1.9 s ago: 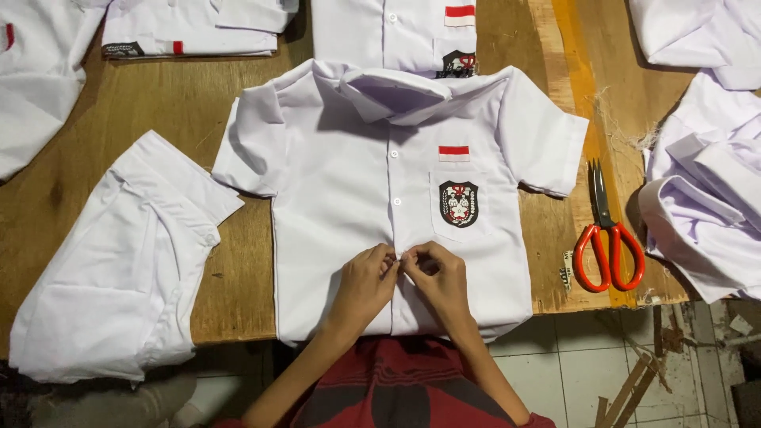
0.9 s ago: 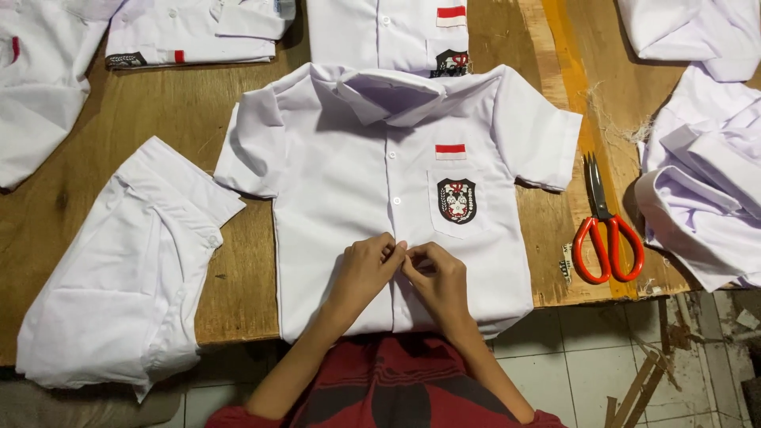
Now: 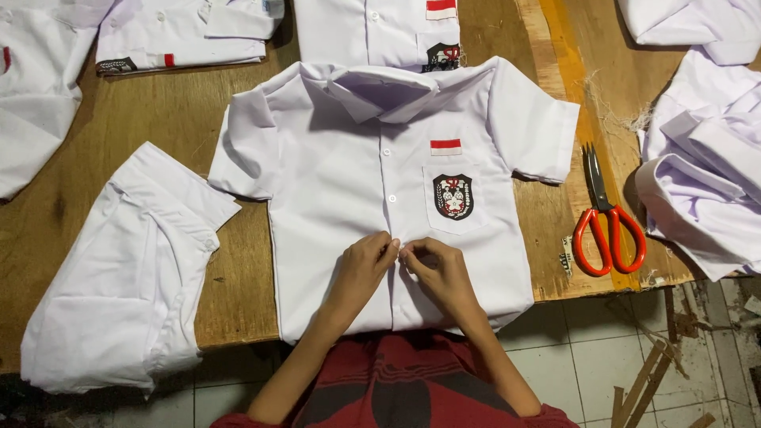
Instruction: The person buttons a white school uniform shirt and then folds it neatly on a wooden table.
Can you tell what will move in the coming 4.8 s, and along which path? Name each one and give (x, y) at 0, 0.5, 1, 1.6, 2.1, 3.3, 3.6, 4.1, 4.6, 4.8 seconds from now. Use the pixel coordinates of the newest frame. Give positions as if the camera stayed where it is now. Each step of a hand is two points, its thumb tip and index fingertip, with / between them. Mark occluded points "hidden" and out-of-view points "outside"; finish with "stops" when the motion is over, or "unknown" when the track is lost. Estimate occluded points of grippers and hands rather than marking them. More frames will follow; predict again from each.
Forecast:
left hand: (399, 240)/(388, 261) (399, 264)/(392, 259) (395, 260)/(390, 257) (393, 260)/(392, 255) (394, 257)/(392, 254) (393, 258)/(395, 255) (392, 256)/(396, 255) (392, 256)/(397, 255) (404, 258)/(394, 255) (402, 248)/(393, 248)

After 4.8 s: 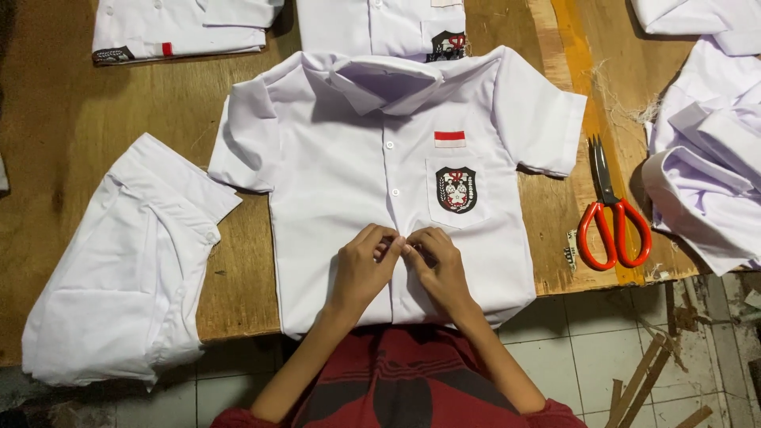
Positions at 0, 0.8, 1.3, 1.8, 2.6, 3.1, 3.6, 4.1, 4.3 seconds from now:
white short-sleeved school shirt with badge: (396, 195) (393, 196) (396, 194) (396, 198) (398, 197) (397, 203) (398, 210) stops
left hand: (405, 240)/(396, 240) (401, 238)/(392, 240) (399, 234)/(392, 242) (401, 236)/(392, 247) (404, 247)/(398, 248) (403, 257)/(399, 256) (410, 272)/(407, 273) stops
right hand: (404, 245)/(405, 247) (403, 244)/(405, 247) (401, 247)/(401, 248) (401, 248)/(404, 252) (405, 248)/(408, 250) (407, 256)/(408, 257) (414, 266)/(412, 271) stops

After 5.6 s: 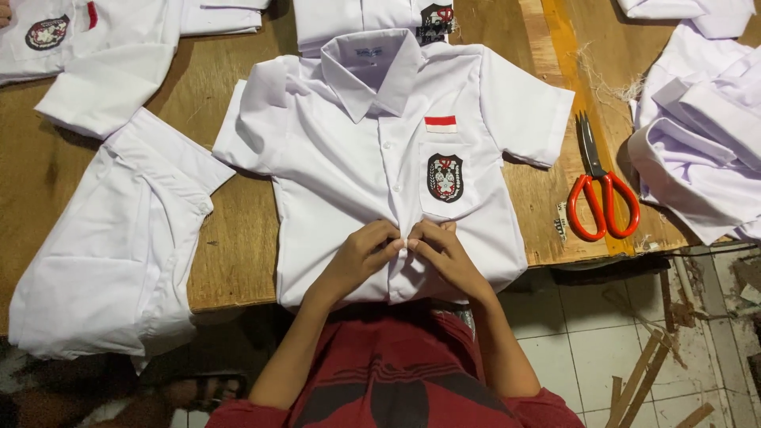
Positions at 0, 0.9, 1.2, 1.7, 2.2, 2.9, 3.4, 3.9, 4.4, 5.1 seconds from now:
white short-sleeved school shirt with badge: (397, 185) (395, 178) (395, 180) (398, 180) (403, 181) (405, 187) (410, 185) (410, 175) stops
left hand: (404, 240)/(404, 243) (402, 227)/(396, 232) (398, 230)/(396, 231) (402, 231)/(402, 232) (345, 220)/(347, 209) (286, 219)/(291, 233) (276, 142)/(273, 153) (327, 164)/(282, 128) (299, 205)/(276, 186) (311, 219)/(273, 175)
right hand: (408, 241)/(410, 251) (408, 232)/(409, 241) (400, 244)/(407, 233) (403, 239)/(409, 234) (466, 204)/(469, 198) (538, 198)/(538, 203) (550, 130)/(549, 132) (529, 117)/(543, 111) (517, 195)/(534, 170) (520, 194)/(552, 149)

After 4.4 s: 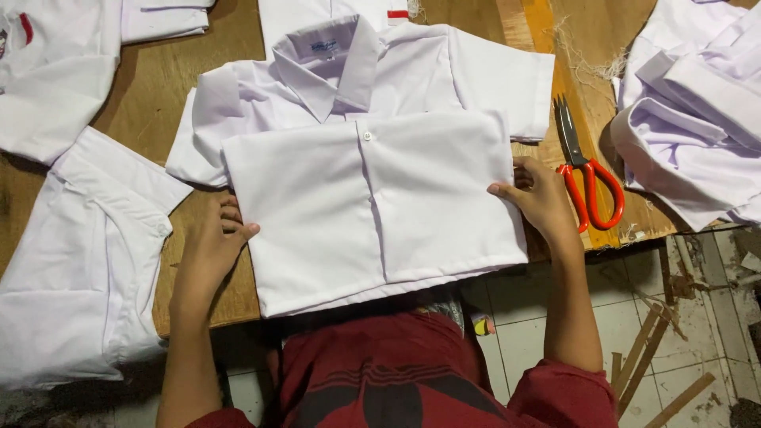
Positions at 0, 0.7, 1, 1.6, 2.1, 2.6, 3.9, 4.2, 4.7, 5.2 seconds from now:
left hand: (257, 221)/(234, 201) (270, 235)/(225, 191) (361, 236)/(353, 194) (342, 244)/(342, 203) (339, 240)/(344, 235) (365, 198)/(368, 191) (379, 200)/(378, 185) (377, 203)/(368, 190) stops
right hand: (491, 191)/(507, 163) (491, 192)/(522, 142) (377, 230)/(373, 191) (381, 212)/(389, 198) (380, 210)/(385, 204) (381, 204)/(385, 204) (380, 206)/(383, 202) (376, 207)/(378, 204) (373, 200)/(377, 198) (381, 200)/(378, 197)

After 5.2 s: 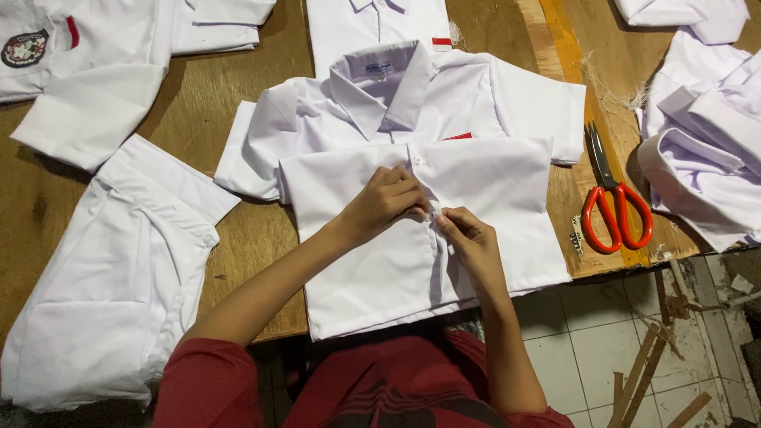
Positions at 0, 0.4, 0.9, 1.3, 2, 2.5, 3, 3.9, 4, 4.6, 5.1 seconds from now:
right hand: (435, 217)/(431, 214) (443, 215)/(437, 212) (432, 218)/(431, 215) (421, 226)/(430, 219) (418, 225)/(426, 221) (421, 223)/(427, 222) (428, 223)/(432, 220) (430, 222)/(435, 234) (433, 221)/(437, 231) (430, 216)/(430, 215) (430, 225)/(429, 218)

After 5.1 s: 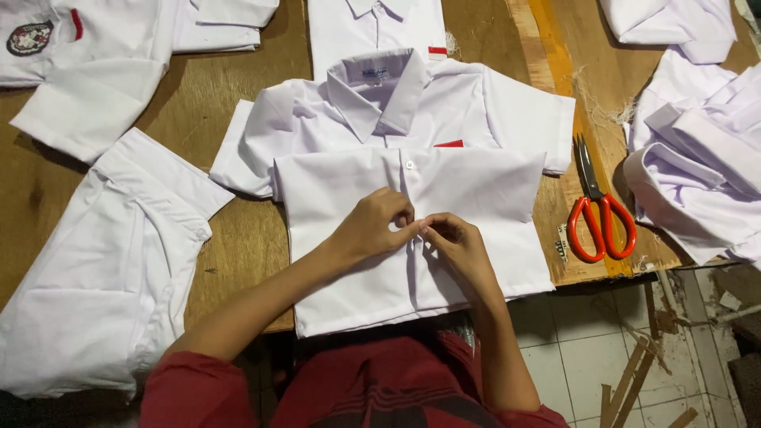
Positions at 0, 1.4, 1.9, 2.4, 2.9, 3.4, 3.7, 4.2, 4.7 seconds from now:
white short-sleeved school shirt with badge: (409, 196) (407, 200) (410, 203) (409, 205) (409, 211) (409, 206) (404, 210) (400, 211) (403, 195)
left hand: (425, 225)/(407, 225) (387, 305)/(400, 276) (379, 333)/(401, 319) (407, 293)/(416, 268) (409, 332)/(415, 316) (364, 251)/(367, 208) (350, 300)/(351, 258) (431, 71)/(411, 48) (378, 6)/(365, 22)
right hand: (419, 229)/(419, 223) (444, 275)/(439, 251) (442, 317)/(434, 277) (453, 314)/(437, 313) (436, 294)/(424, 282) (468, 241)/(462, 202) (516, 250)/(516, 223) (522, 245)/(532, 257) (530, 233)/(549, 253)

